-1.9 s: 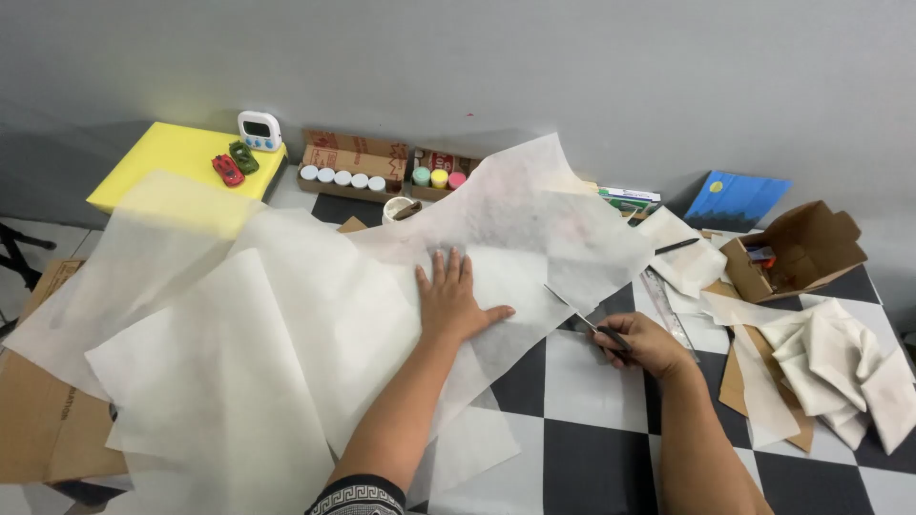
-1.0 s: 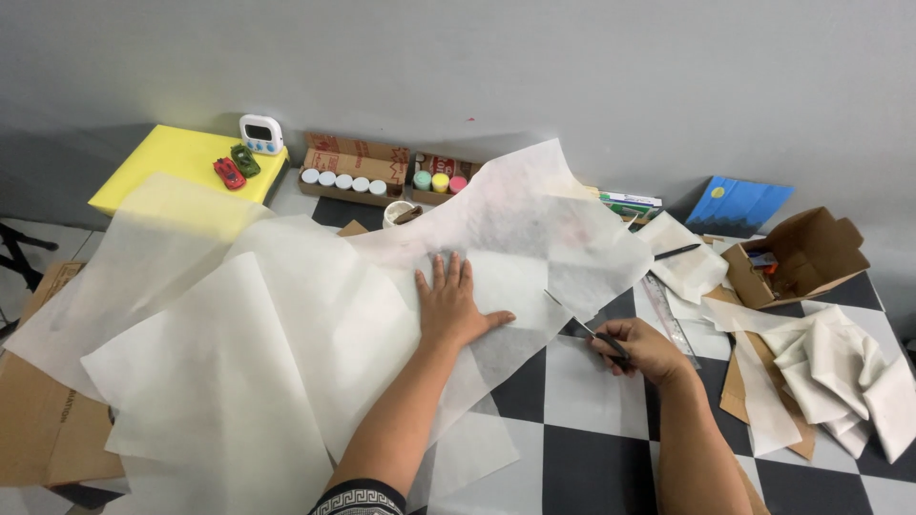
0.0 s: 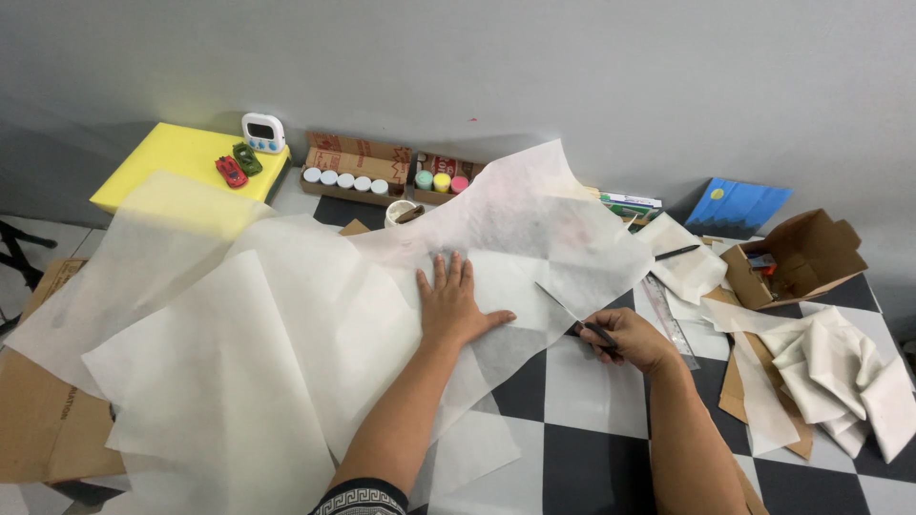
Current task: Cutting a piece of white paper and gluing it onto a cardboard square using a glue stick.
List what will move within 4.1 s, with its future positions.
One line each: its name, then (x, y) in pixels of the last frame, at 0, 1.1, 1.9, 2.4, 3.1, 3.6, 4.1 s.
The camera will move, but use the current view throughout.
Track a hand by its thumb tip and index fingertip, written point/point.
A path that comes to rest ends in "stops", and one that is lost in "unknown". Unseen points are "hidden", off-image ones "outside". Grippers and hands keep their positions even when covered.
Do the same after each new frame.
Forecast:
black-handled scissors: (582, 325) (577, 318) (578, 318) (567, 309) stops
right hand: (579, 337)/(580, 339) (568, 328)/(585, 328) (569, 330)/(587, 328) (556, 316)/(575, 322) (554, 308)/(570, 316) stops

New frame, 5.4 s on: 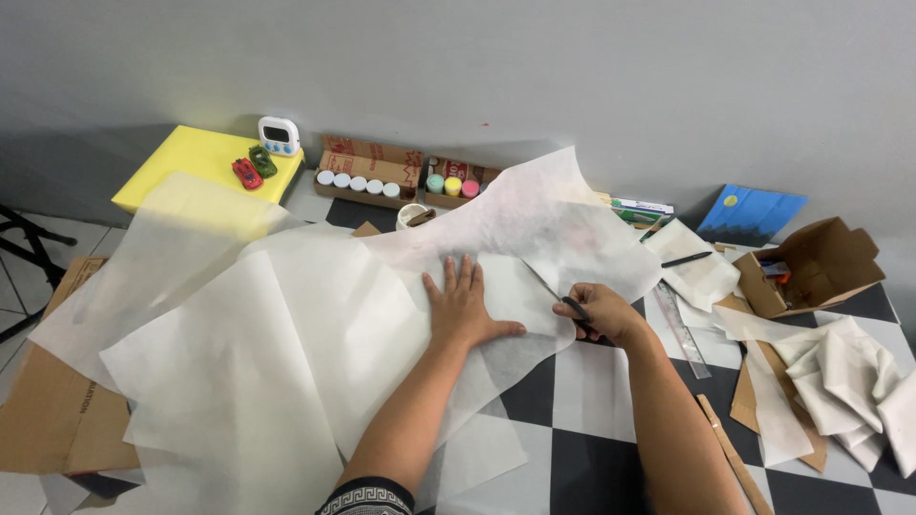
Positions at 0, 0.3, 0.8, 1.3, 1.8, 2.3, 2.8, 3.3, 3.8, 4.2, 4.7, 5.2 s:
black-handled scissors: (567, 302) (567, 302) (574, 326) (580, 349) (573, 339) (573, 328) (569, 327) (569, 327) (566, 324) (559, 313) stops
large translucent white paper sheet: (369, 328) (369, 328) (370, 343) (366, 360) (361, 355) stops
left hand: (532, 328)/(477, 268) (532, 328)/(477, 269) (536, 356)/(486, 286) (533, 344)/(487, 290) (525, 338)/(477, 279) stops
right hand: (550, 311)/(570, 315) (551, 312)/(572, 316) (562, 338)/(584, 342) (565, 359)/(585, 365) (557, 346)/(573, 350) (553, 340)/(570, 341) (553, 340)/(567, 339) (554, 340)/(568, 339) (548, 334)/(566, 336) (538, 320)/(555, 327) stops

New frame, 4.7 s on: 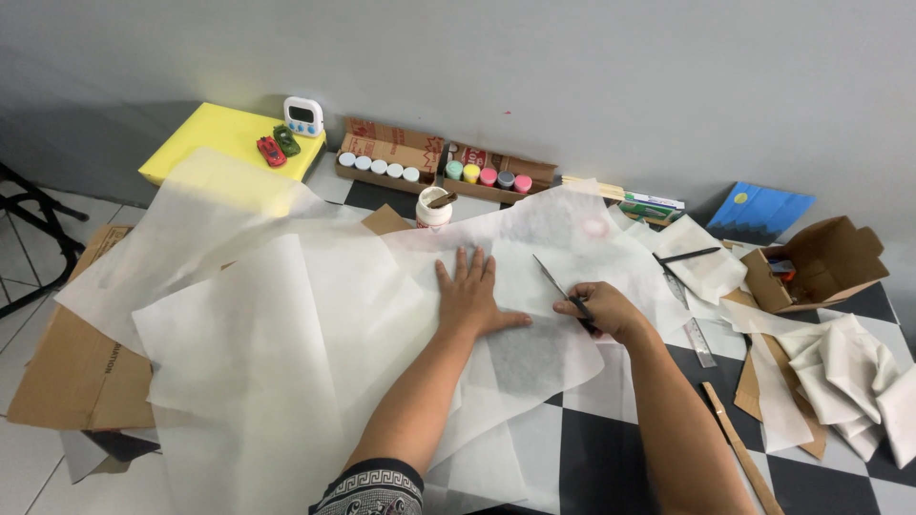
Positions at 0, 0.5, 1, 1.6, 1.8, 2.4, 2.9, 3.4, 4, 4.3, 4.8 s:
black-handled scissors: (570, 299) (569, 300) (566, 294) (558, 285) (558, 284) (558, 285) (556, 281) (552, 275) (554, 277) (554, 279) (546, 269)
left hand: (537, 319)/(490, 260) (538, 319)/(490, 261) (537, 320)/(490, 262) (536, 320)/(490, 261) (537, 318)/(490, 260) (536, 320)/(490, 261) (536, 317)/(491, 262) (520, 304)/(483, 249) (522, 309)/(482, 250) unknown
right hand: (550, 306)/(569, 312) (552, 311)/(568, 314) (546, 300)/(567, 307) (537, 288)/(561, 299) (537, 288)/(562, 299) (536, 291)/(562, 299) (537, 288)/(561, 297) (536, 282)/(558, 292) (535, 284)/(557, 294) (535, 287)/(560, 294) (527, 274)/(549, 286)

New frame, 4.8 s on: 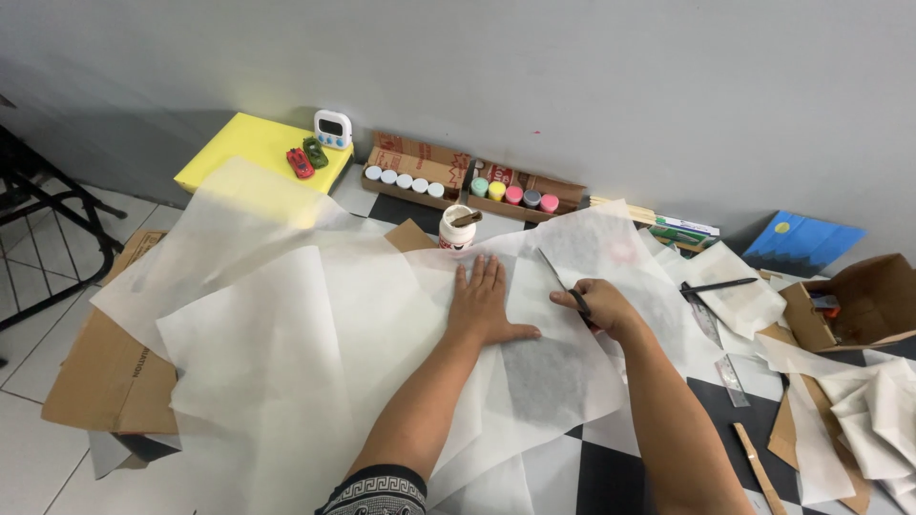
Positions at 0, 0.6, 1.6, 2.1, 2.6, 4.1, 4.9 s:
black-handled scissors: (570, 290) (567, 287) (566, 287) (560, 280) (558, 277) (553, 274) (650, 317)
large translucent white paper sheet: (385, 345) (387, 343) (386, 340) (386, 340) (386, 339) (366, 343) (346, 350)
left hand: (545, 334)/(502, 269) (545, 334)/(501, 268) (544, 333)/(498, 268) (545, 333)/(498, 269) (546, 333)/(499, 269) (545, 334)/(499, 270) (473, 307)/(470, 274)
right hand: (550, 295)/(572, 307) (548, 291)/(570, 304) (548, 291)/(570, 303) (541, 282)/(563, 297) (537, 278)/(561, 293) (533, 280)/(557, 288) (625, 335)/(648, 317)

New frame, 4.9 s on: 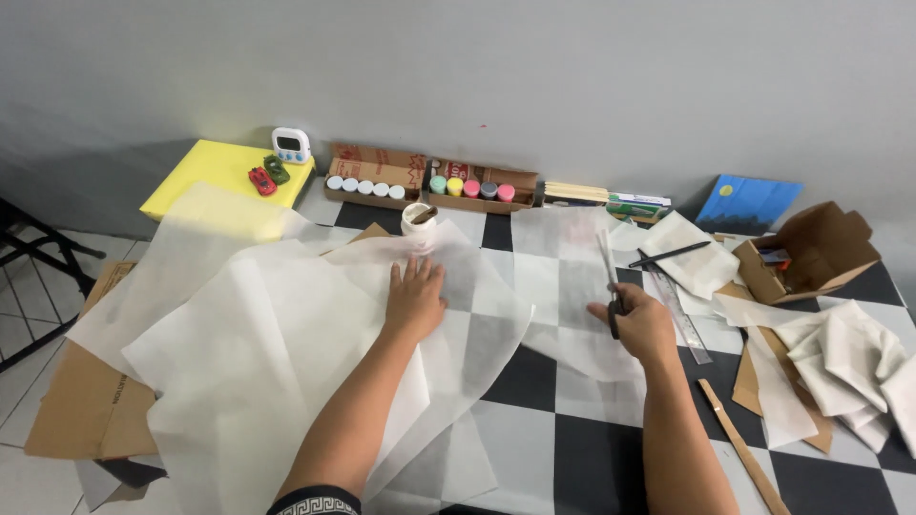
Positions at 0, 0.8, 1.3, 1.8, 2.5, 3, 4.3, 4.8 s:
black-handled scissors: (613, 289) (631, 308) (632, 312) (633, 310) (625, 278) (648, 278) (663, 245) (663, 245)
large translucent white paper sheet: (312, 348) (297, 379) (269, 358) (277, 311) stops
small white paper piece: (575, 293) (575, 293) (575, 293) (575, 293) (566, 291) (537, 304) (555, 298) (560, 313)
left hand: (445, 300)/(439, 269) (442, 310)/(438, 290) (378, 265)/(364, 250) (479, 272)/(475, 256) (518, 296)/(490, 263) (498, 284)/(481, 254) (485, 271)/(509, 257) (492, 297)/(519, 288)
right hand: (591, 309)/(612, 290) (629, 312)/(642, 292) (627, 312)/(638, 293) (618, 308)/(622, 294) (600, 315)/(602, 297) (643, 320)/(644, 281) (589, 321)/(581, 305) (589, 325)/(585, 299)

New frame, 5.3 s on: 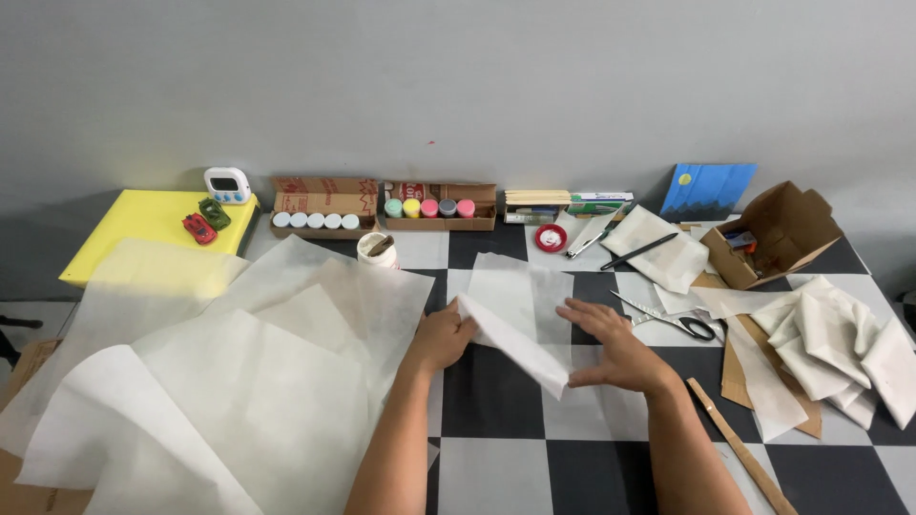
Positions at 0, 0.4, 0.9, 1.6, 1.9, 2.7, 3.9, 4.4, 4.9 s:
small white paper piece: (518, 322) (519, 305) (526, 281) (535, 302) (527, 303) (530, 312) (546, 297) (526, 297) (519, 298)
left hand: (473, 321)/(474, 341) (473, 325)/(458, 326) (487, 309)/(480, 308) (481, 309)/(479, 305) (475, 310)/(473, 304) (480, 309)/(479, 305) (506, 311)/(490, 286) (489, 301)/(479, 297) (475, 292)/(473, 292)
right hand: (564, 388)/(559, 311) (569, 327)/(574, 314) (567, 309)/(593, 283) (565, 311)/(569, 297) (574, 304)/(573, 302) (572, 312)/(585, 291) (597, 294)/(607, 290) (578, 310)/(588, 295) (574, 313)/(578, 307)

